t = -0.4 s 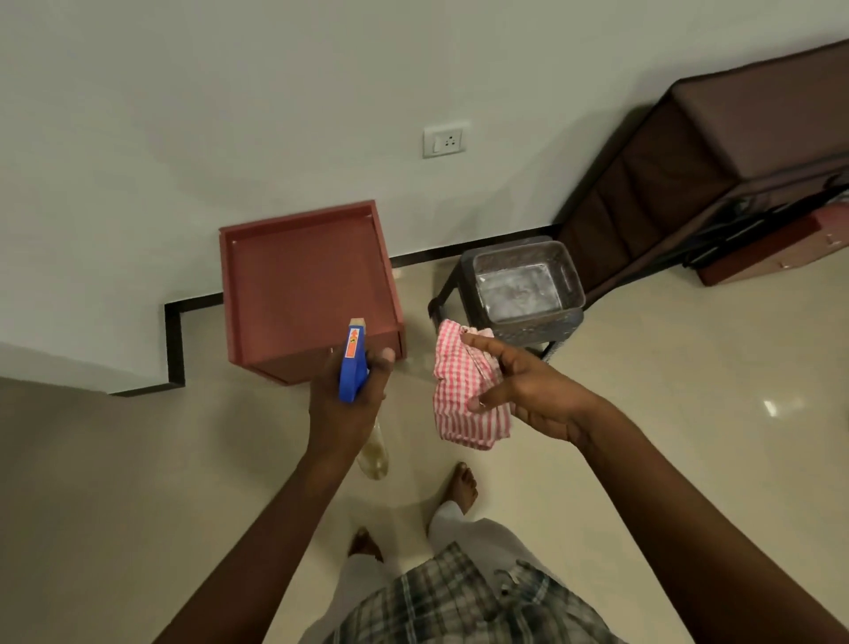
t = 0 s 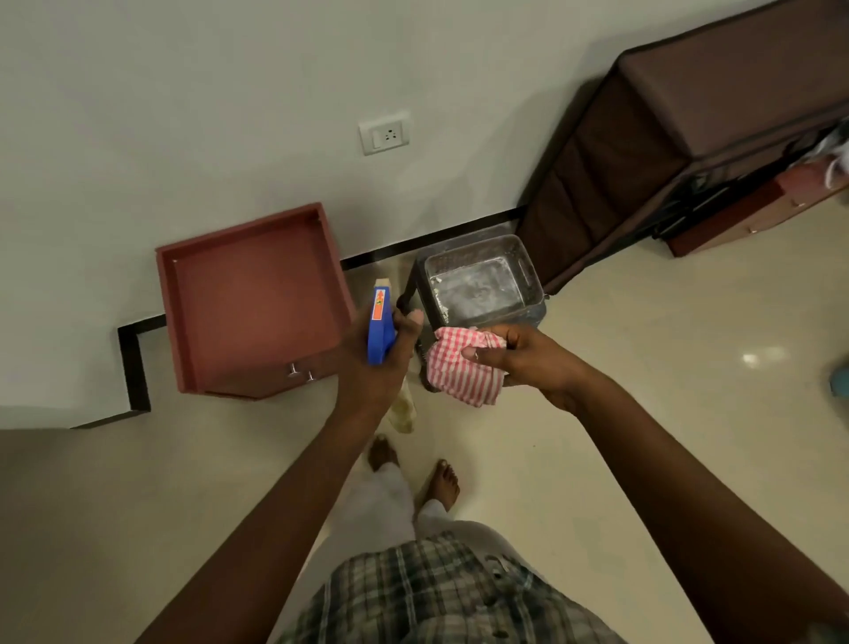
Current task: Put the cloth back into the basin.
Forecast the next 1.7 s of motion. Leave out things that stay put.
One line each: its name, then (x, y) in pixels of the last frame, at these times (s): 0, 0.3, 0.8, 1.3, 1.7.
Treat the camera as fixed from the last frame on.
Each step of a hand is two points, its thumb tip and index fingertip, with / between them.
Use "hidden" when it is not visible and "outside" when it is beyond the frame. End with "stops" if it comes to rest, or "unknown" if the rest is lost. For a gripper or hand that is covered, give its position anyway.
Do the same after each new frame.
red and white checked cloth: (466, 365) (517, 301) (528, 269) (498, 273) (492, 278)
spray bottle with blue trigger head: (387, 348) (429, 285) (474, 237) (476, 254) (476, 259)
left hand: (415, 313)/(402, 329) (460, 263)/(439, 280) (502, 220)/(480, 231) (502, 247)/(473, 247) (501, 255)/(472, 253)
right hand: (469, 349)/(464, 347) (523, 284)/(521, 282) (537, 260)/(526, 257) (493, 257)/(495, 264) (489, 267)/(495, 265)

